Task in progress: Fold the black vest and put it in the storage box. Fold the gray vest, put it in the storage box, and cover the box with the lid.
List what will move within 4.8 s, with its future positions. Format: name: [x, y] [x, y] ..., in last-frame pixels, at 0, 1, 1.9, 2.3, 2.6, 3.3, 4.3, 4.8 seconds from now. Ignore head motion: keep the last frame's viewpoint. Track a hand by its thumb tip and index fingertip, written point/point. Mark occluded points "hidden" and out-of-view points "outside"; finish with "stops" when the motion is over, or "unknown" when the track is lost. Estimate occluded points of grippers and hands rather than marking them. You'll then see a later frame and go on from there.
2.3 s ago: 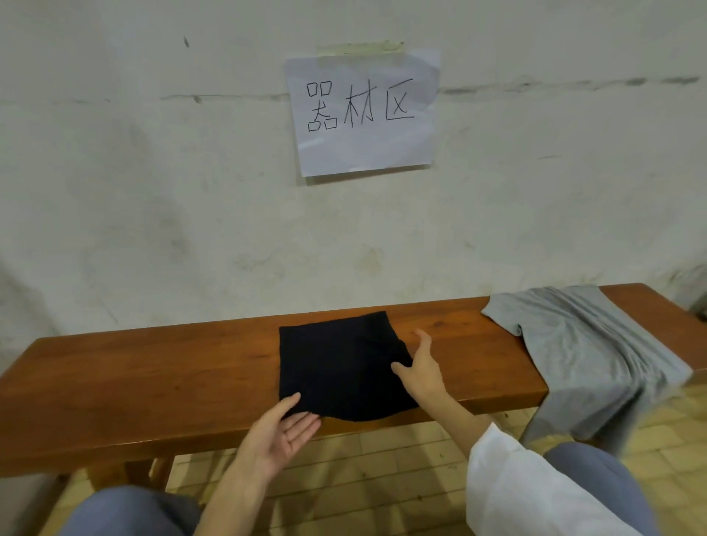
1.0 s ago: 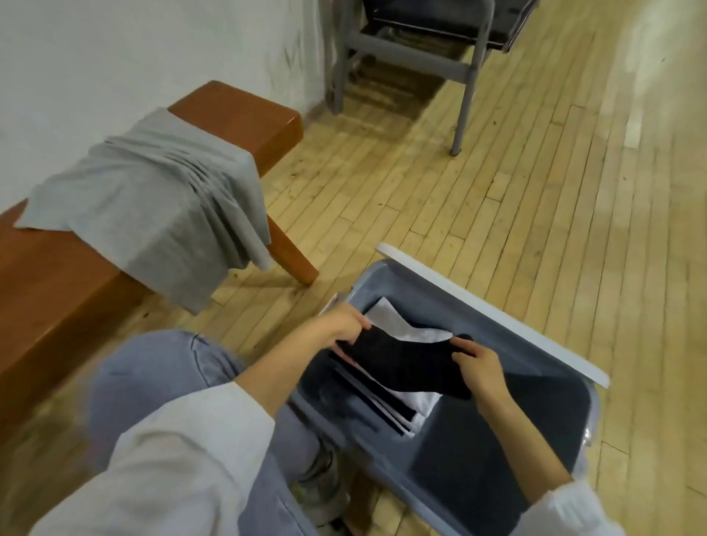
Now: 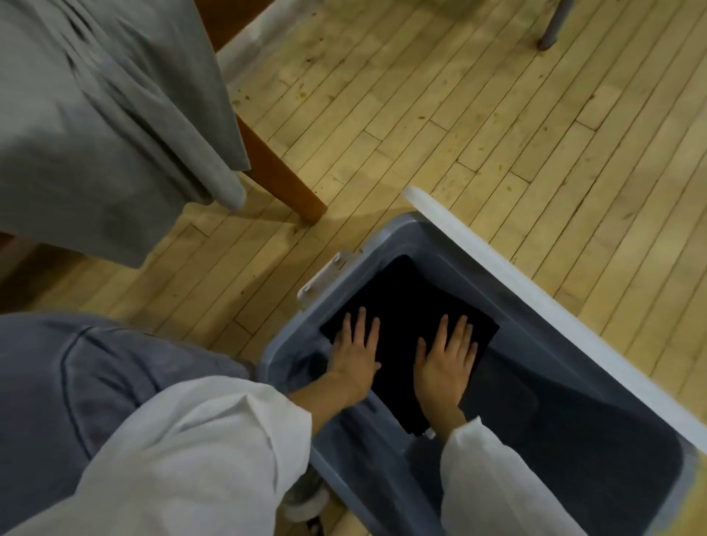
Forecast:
gray vest: [105, 127] [13, 65] outside outside outside outside hidden hidden
left hand: [377, 359]/[374, 313] outside outside outside outside outside unknown
right hand: [421, 338]/[442, 322] outside outside outside outside outside unknown

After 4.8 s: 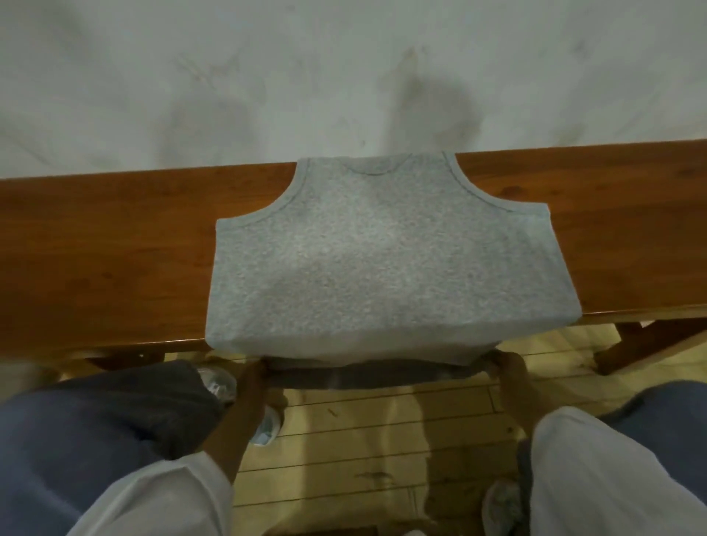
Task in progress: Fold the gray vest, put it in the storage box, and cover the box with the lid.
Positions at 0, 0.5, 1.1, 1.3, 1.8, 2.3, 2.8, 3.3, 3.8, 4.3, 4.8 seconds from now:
gray vest: hidden [388, 307] [395, 330] [395, 331] [385, 273] [382, 271] [386, 279] [385, 290] [387, 287] [392, 288] [407, 309]

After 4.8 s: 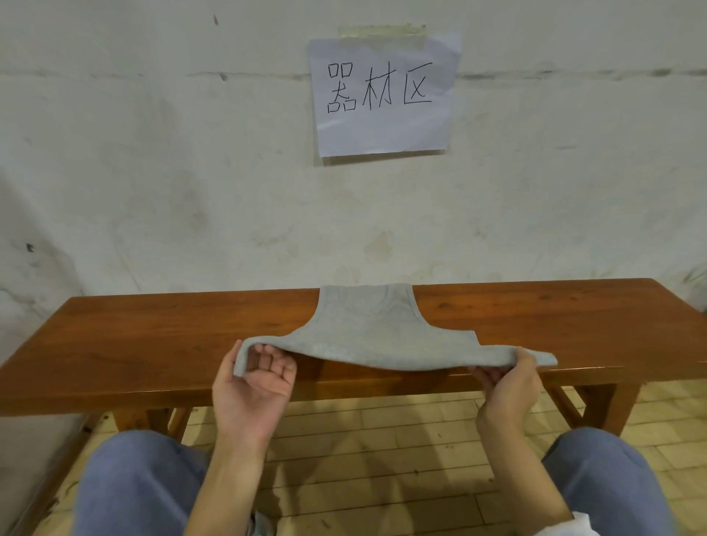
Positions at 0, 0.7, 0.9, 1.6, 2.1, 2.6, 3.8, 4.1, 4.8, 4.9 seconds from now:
gray vest: [376, 340] [378, 354] [371, 347] [365, 358] [372, 349] [353, 348] [360, 362] [359, 359] [378, 230] [369, 242]
left hand: [249, 344]/[257, 337] [254, 315]/[263, 306] [273, 295]/[288, 291] [297, 306]/[299, 308] [303, 308]/[303, 294] [339, 333]/[327, 313] [351, 389]/[344, 336] [348, 372]/[345, 354] [321, 229]/[343, 218] [318, 267]/[339, 252]
right hand: [514, 346]/[505, 344] [501, 302]/[487, 307] [444, 278]/[430, 287] [435, 300]/[436, 301] [435, 300]/[439, 295] [356, 335]/[368, 308] [382, 386]/[391, 333] [389, 377]/[380, 353] [419, 227]/[405, 219] [419, 265]/[404, 247]

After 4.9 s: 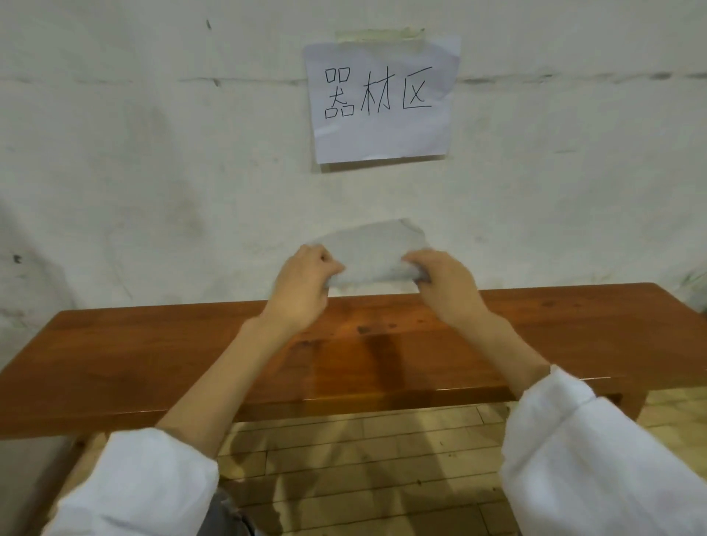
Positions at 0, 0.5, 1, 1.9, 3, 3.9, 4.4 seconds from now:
gray vest: [370, 252] [361, 358] [362, 362] [365, 350] [367, 358] outside outside
left hand: [317, 280]/[339, 264] [325, 408]/[344, 367] [312, 324]/[308, 324] [359, 345]/[347, 322] [336, 344]/[348, 332] outside outside
right hand: [422, 277]/[406, 258] [397, 399]/[388, 359] [401, 316]/[406, 315] [377, 349]/[385, 325] [405, 341]/[404, 332] outside outside

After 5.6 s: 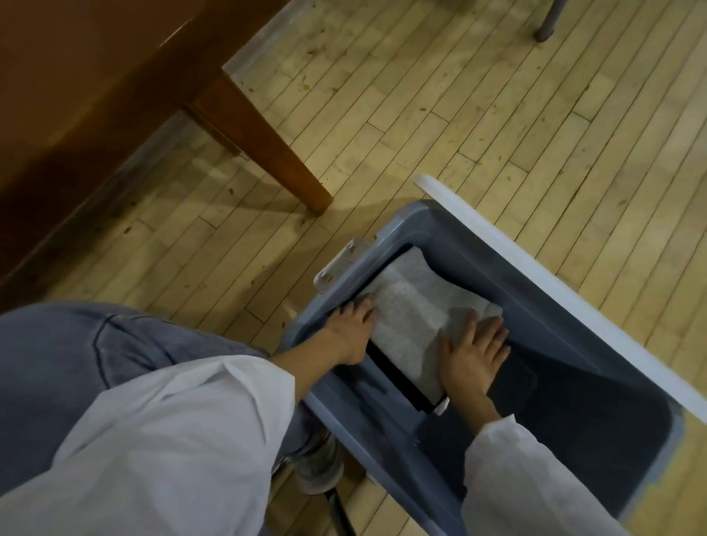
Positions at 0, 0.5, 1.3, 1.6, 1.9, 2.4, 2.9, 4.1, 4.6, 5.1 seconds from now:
gray vest: [420, 320] [428, 333] hidden hidden hidden hidden hidden hidden hidden hidden
white storage box lid: [563, 294] [562, 297] [504, 400] [490, 406] [484, 400] [475, 345] [471, 389] stops
left hand: [356, 345]/[375, 305] [392, 300]/[400, 294] [323, 297]/[298, 260] [311, 349]/[303, 325] [299, 355]/[293, 326] [320, 305]/[313, 300] [319, 308]/[312, 303] [410, 338]/[418, 308] [559, 519]/[589, 494] [588, 509]/[583, 484]
right hand: [444, 334]/[475, 316] [460, 231]/[480, 213] [325, 386]/[340, 357] [319, 426]/[329, 398] [309, 420]/[321, 398] [373, 268]/[360, 252] [334, 280]/[336, 266] [437, 357]/[434, 324] [617, 498]/[652, 498] [602, 489]/[613, 499]

